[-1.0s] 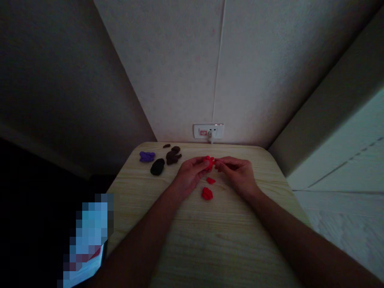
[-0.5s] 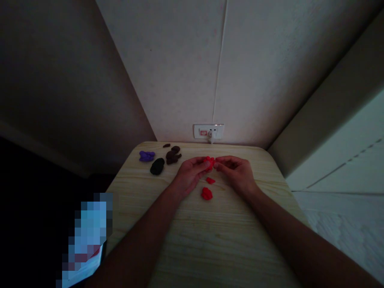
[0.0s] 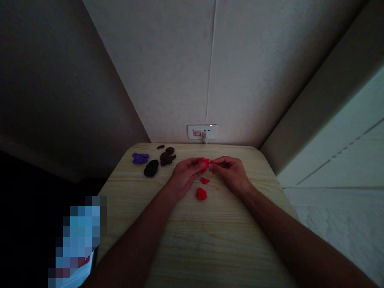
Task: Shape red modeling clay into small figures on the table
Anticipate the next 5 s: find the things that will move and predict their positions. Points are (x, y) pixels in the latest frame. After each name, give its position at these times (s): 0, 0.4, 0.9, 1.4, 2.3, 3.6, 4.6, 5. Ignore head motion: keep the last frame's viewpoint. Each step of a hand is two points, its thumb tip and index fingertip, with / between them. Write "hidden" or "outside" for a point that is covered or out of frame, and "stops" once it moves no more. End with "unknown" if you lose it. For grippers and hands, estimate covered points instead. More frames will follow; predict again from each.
spiky red clay figure: (205, 164) (206, 164) (206, 162) (206, 163) (203, 163) (205, 161) (196, 157) (202, 165)
small red clay piece: (205, 181) (205, 181) (205, 181) (205, 181) (205, 181) (205, 181) (208, 172) (215, 165)
left hand: (207, 164)/(206, 161) (206, 164)/(206, 160) (206, 164)/(205, 160) (206, 163)/(205, 159) (207, 163)/(206, 159) (204, 159)/(205, 158) (196, 155)/(196, 155) (204, 162)/(195, 155)
right hand: (210, 165)/(212, 163) (211, 164)/(212, 164) (211, 163)/(211, 163) (211, 163)/(210, 163) (209, 164)/(209, 165) (212, 162)/(212, 159) (208, 177)/(205, 175) (213, 164)/(213, 165)

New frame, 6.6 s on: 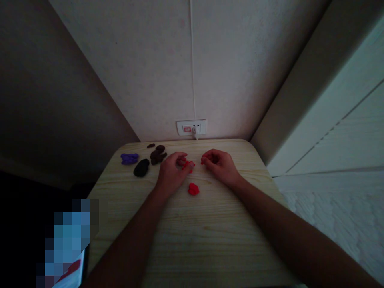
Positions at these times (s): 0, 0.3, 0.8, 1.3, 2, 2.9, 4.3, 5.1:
small red clay piece: (203, 160) (204, 160) (197, 159) (196, 162) (196, 164) (198, 166) hidden hidden
left hand: (193, 164)/(188, 155) (187, 158)/(185, 154) (198, 166)/(197, 158) (194, 162)/(198, 160) (193, 164)/(195, 165) (197, 161)/(196, 164) (169, 148)/(170, 150) (173, 154)/(175, 156)
right hand: (202, 159)/(202, 161) (201, 159)/(202, 161) (199, 161)/(199, 159) (197, 165)/(197, 162) (196, 170)/(195, 166) (197, 167)/(197, 169) (198, 162)/(202, 161) (204, 151)/(206, 161)

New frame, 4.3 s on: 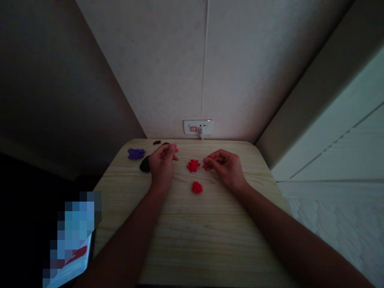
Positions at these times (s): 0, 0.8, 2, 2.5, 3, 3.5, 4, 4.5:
spiky red clay figure: (193, 166) (193, 166) (194, 165) (194, 164) (188, 151) stops
left hand: (175, 145)/(176, 148) (179, 151)/(180, 154) (194, 162)/(190, 155) (195, 164)/(193, 164) (190, 151)/(187, 150) stops
right hand: (204, 161)/(208, 160) (210, 151)/(211, 161) (207, 153)/(210, 160) (206, 154)/(210, 161) (207, 154)/(206, 153) (203, 158)/(206, 160) stops

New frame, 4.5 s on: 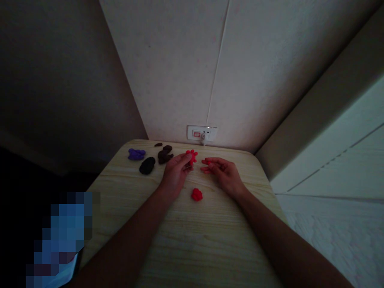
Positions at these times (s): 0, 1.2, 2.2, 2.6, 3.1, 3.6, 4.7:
right hand: (208, 164)/(205, 161) (209, 165)/(211, 161) (207, 165)/(208, 163) (206, 164)/(207, 168) (208, 164)/(207, 164) (206, 166)/(205, 163) (205, 167)/(208, 166)

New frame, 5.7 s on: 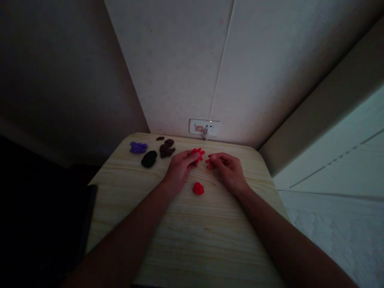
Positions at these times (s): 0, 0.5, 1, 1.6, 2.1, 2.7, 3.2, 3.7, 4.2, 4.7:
spiky red clay figure: (199, 154) (202, 155) (203, 156) (201, 153) (192, 153) (193, 153) (198, 158) (204, 164) (196, 160) (192, 160)
left hand: (202, 153)/(202, 154) (206, 157)/(205, 153) (208, 159)/(206, 154) (202, 152)/(202, 154) (192, 150)/(196, 151) (193, 150)/(193, 150) unknown
right hand: (211, 156)/(208, 158) (209, 159)/(209, 157) (208, 160)/(208, 159) (215, 153)/(211, 156) (227, 146)/(224, 151) (366, 199)/(341, 191) outside unknown

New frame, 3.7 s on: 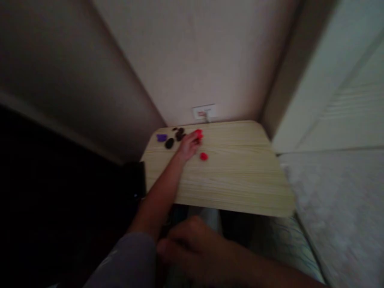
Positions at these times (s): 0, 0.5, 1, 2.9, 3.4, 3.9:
left hand: (202, 128)/(203, 130) (194, 134)/(197, 133) (192, 134)/(195, 133) (196, 131)/(199, 133) unknown
right hand: (158, 245)/(171, 264) (125, 198)/(143, 195) (125, 203)/(143, 195) unknown

